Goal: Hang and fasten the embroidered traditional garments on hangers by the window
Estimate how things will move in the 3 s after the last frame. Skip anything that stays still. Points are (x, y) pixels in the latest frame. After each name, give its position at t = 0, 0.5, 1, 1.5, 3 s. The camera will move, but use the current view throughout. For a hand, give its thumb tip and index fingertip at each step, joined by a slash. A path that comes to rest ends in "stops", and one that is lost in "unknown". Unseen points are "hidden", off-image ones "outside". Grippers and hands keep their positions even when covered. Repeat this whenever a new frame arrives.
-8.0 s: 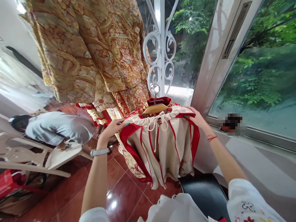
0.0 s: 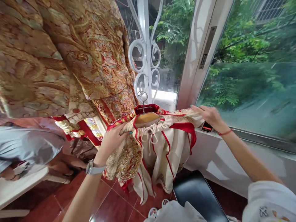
cream and gold embroidered jacket with red trim: (132, 145) (146, 144) (148, 141) (150, 138) (153, 140)
left hand: (127, 132)/(127, 123) (124, 131)/(124, 122) (126, 130)/(124, 123) (170, 146)/(175, 140) (165, 147)/(168, 144)
right hand: (198, 115)/(191, 115) (188, 147)/(181, 136) (182, 148)/(176, 136) (191, 136)/(191, 132) (169, 153)/(170, 148)

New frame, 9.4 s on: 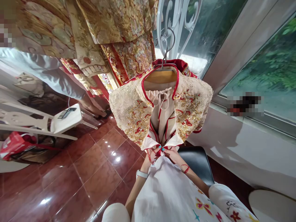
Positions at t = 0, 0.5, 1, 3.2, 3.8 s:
right hand: (162, 150)/(164, 150) (162, 151)/(163, 152) (163, 150)/(164, 150) (160, 147)/(162, 149) (159, 145)/(162, 149)

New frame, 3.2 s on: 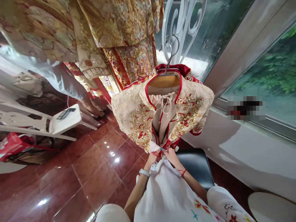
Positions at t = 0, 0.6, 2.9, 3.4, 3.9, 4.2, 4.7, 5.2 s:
cream and gold embroidered jacket with red trim: (163, 114) (163, 116) (167, 115) (162, 118) (157, 119) (159, 119) (162, 115) (166, 118)
left hand: (162, 147)/(161, 147) (161, 152)/(160, 154) (139, 132)/(140, 133) (119, 138)/(121, 136) (133, 131)/(134, 130) (136, 130)/(137, 131) (138, 136)/(137, 136) (187, 81)/(189, 80)
right hand: (161, 150)/(163, 152) (160, 148)/(163, 152) (149, 150)/(150, 150) (149, 102)/(151, 100) (122, 91)/(116, 73) (119, 97)/(115, 93) (158, 126)/(149, 122) (207, 95)/(205, 88)

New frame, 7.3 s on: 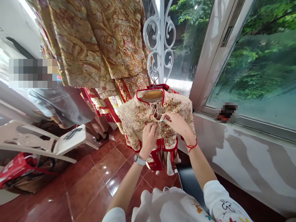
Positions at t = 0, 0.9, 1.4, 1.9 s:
left hand: (154, 130)/(158, 127) (152, 120)/(153, 119) (152, 130)/(152, 125) (157, 130)/(158, 132)
right hand: (165, 120)/(162, 121) (159, 127)/(160, 129) (158, 129)/(161, 134) (155, 120)/(159, 125)

